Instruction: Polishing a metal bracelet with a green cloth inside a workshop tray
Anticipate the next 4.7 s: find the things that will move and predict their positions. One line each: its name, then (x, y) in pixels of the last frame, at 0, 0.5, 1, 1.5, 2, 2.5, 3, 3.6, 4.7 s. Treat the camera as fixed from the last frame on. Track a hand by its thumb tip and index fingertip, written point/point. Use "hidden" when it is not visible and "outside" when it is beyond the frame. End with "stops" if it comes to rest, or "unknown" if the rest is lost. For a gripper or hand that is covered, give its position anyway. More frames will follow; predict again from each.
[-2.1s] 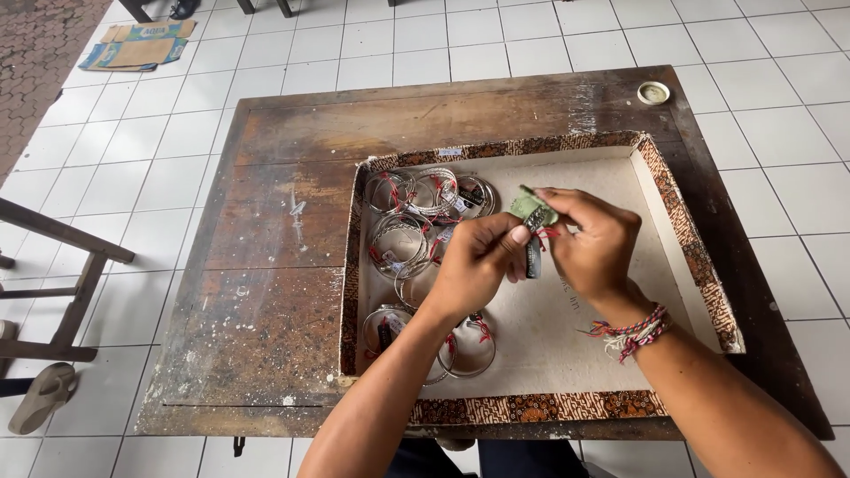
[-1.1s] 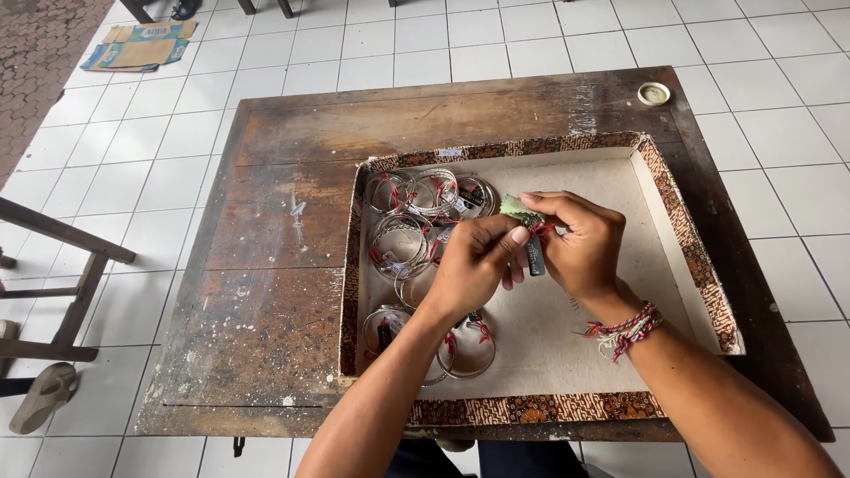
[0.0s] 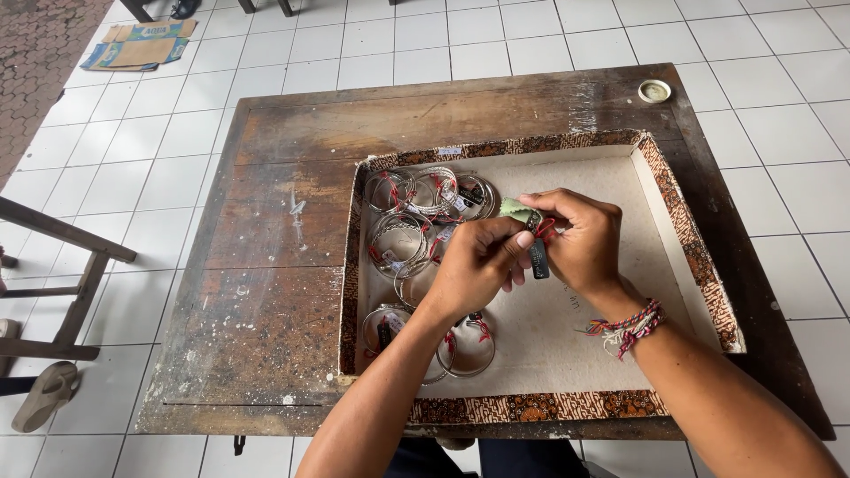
left hand: (530, 236)/(530, 258) (528, 229)/(529, 255) (522, 228)/(523, 258) (526, 229)/(527, 255) (528, 232)/(529, 259) (523, 226)/(524, 254) (524, 228)/(524, 255) (515, 220)/(518, 250) (532, 235)/(530, 255)
right hand: (511, 226)/(525, 201) (536, 203)/(524, 196) (529, 207)/(514, 206) (536, 201)/(520, 197) (522, 209)/(522, 194) (548, 202)/(522, 199) (542, 199)/(524, 195) (535, 199)/(524, 196) (547, 208)/(531, 202)

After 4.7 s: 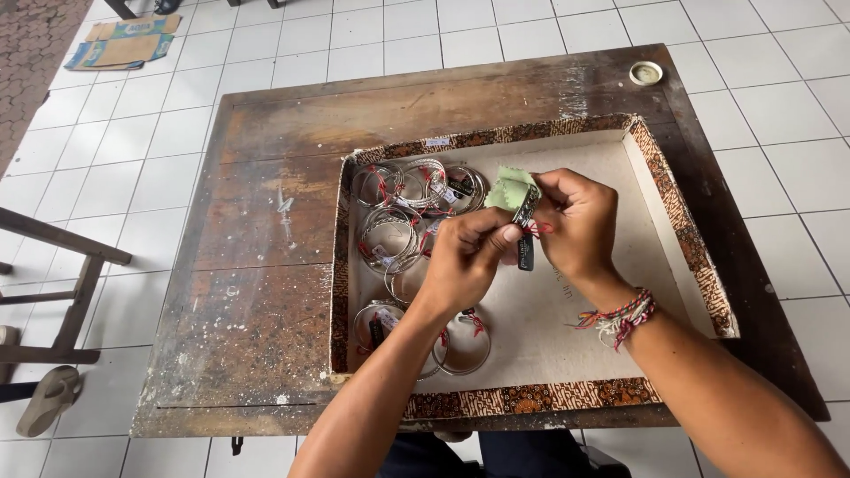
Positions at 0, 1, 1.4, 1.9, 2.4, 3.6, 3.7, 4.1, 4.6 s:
green polishing cloth: (509, 190) (546, 250) (545, 262) (531, 259) (543, 258) (548, 268) (560, 271) (565, 261) (519, 269)
wide engraved silver cuff bracelet: (525, 208) (517, 228) (521, 243) (514, 243) (517, 253) (524, 263) (525, 272) (532, 268) (507, 255)
left hand: (520, 225)/(519, 246) (487, 221)/(487, 244) (500, 233)/(498, 256) (517, 236)/(509, 254) (503, 245)/(500, 270) (509, 262)/(513, 274) (503, 271)/(512, 280) (503, 269)/(511, 279) (496, 260)/(504, 264)
right hand: (536, 196)/(519, 191) (540, 224)/(530, 239) (540, 246)/(544, 261) (513, 244)/(528, 259) (550, 249)/(551, 269) (550, 258)/(550, 273) (565, 262)/(554, 271) (566, 260)/(555, 266) (510, 251)/(516, 260)

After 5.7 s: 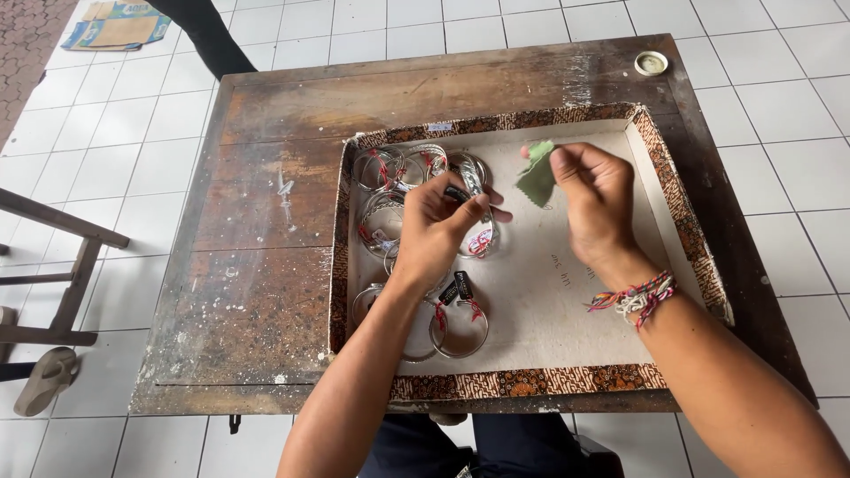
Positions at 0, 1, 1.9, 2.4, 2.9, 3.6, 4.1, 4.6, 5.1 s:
green polishing cloth: (537, 175) (526, 172) (526, 240) (527, 226) (507, 244) (524, 245) (515, 247) (520, 234) (522, 236)
wide engraved silver cuff bracelet: (471, 181) (513, 209) (508, 226) (512, 218) (517, 215) (524, 219) (516, 221) (506, 214) (506, 221)
left hand: (501, 198)/(489, 208) (502, 218)/(508, 214) (503, 228)/(493, 185) (493, 212)/(496, 223) (498, 215)/(495, 224) (511, 217)/(505, 232) (508, 217)/(503, 232) (490, 208)/(488, 231) (483, 209)/(478, 235)
right hand: (550, 146)/(532, 158) (550, 154)/(515, 136) (509, 229)/(513, 234) (531, 203)/(519, 196) (508, 224)/(510, 236) (512, 225)/(516, 234) (510, 224)/(511, 236) (516, 214)/(518, 231) (529, 220)/(529, 233)

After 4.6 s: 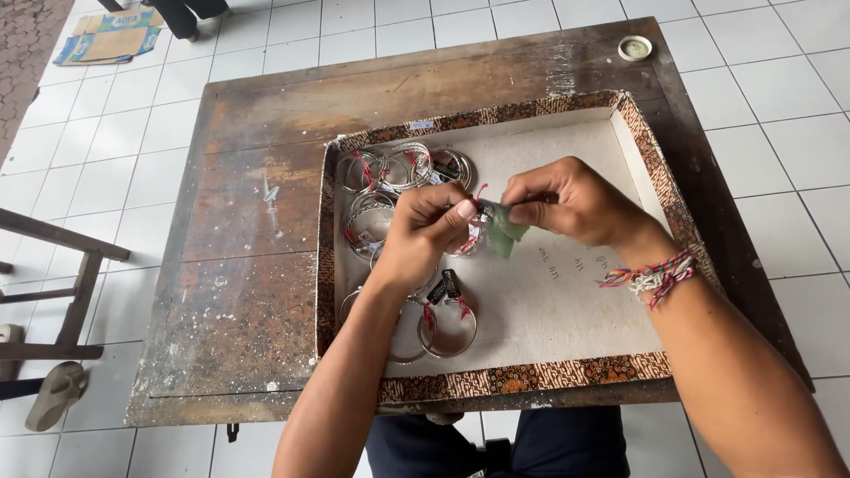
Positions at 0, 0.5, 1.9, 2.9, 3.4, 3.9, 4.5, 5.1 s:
green polishing cloth: (503, 230) (504, 232) (504, 241) (505, 227) (503, 225) (499, 222) (508, 184) (579, 139)
wide engraved silver cuff bracelet: (489, 210) (489, 217) (496, 216) (490, 214) (487, 215) (490, 209) (474, 185) (555, 132)
left hand: (473, 205)/(471, 228) (464, 206)/(461, 233) (492, 216)/(488, 234) (481, 204)/(480, 229) (471, 203)/(470, 229) (475, 201)/(478, 221) (454, 181)/(465, 203) (474, 187)/(479, 185)
right hand: (499, 210)/(501, 226) (510, 215)/(512, 229) (490, 227)/(502, 239) (491, 212)/(499, 233) (495, 213)/(504, 233) (494, 215)/(504, 228) (487, 198)/(491, 179) (578, 136)/(584, 130)

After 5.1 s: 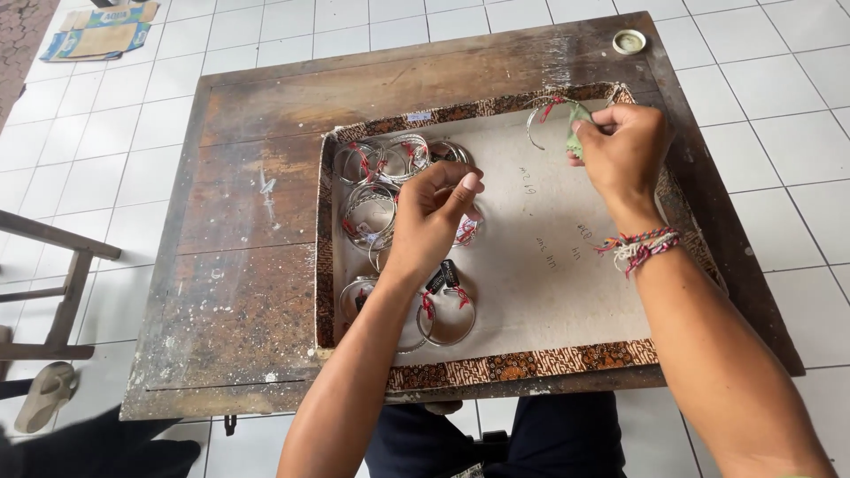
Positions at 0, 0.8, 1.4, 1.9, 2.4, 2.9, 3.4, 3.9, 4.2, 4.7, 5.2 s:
green polishing cloth: (578, 130) (608, 82) (526, 137) (498, 148) (488, 186) (514, 218) (511, 223) (502, 182) (514, 190) (509, 197) (513, 205)
thin multi-wire silver bracelet: hidden hidden (479, 171) (489, 174) (486, 193) (487, 207) (492, 212) (491, 176) (493, 181) (493, 195) (493, 199)
white price tag with red string: (465, 230) (465, 230) (475, 223) (483, 208) (479, 241) (476, 274) (483, 260) stops
left hand: (476, 177)/(481, 175) (467, 199)/(457, 217) (465, 194)/(465, 198) (473, 180)/(476, 191) (484, 186)/(489, 196) (471, 202)/(478, 225) (486, 209)/(486, 236) (490, 168)/(489, 189) (489, 180)/(493, 206) (496, 197)/(494, 217) (497, 198)/(491, 225)
right hand: (577, 127)/(583, 121) (621, 79)/(621, 92) (541, 132)/(557, 121) (520, 137)/(519, 148) (492, 171)/(488, 178) (507, 218)/(503, 220) (502, 212)/(502, 239) (492, 165)/(495, 193) (499, 171)/(505, 204) (505, 188)/(521, 211) (508, 198)/(521, 222)

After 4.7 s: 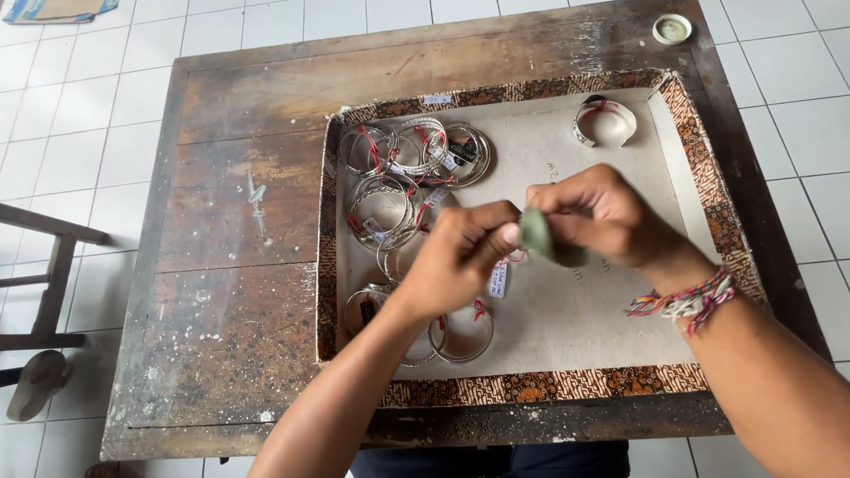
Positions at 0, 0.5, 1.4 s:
left hand: (523, 231)/(518, 252) (526, 238)/(516, 265) (507, 221)/(497, 249)
right hand: (536, 226)/(553, 250) (540, 238)/(551, 261) (540, 220)/(528, 246)

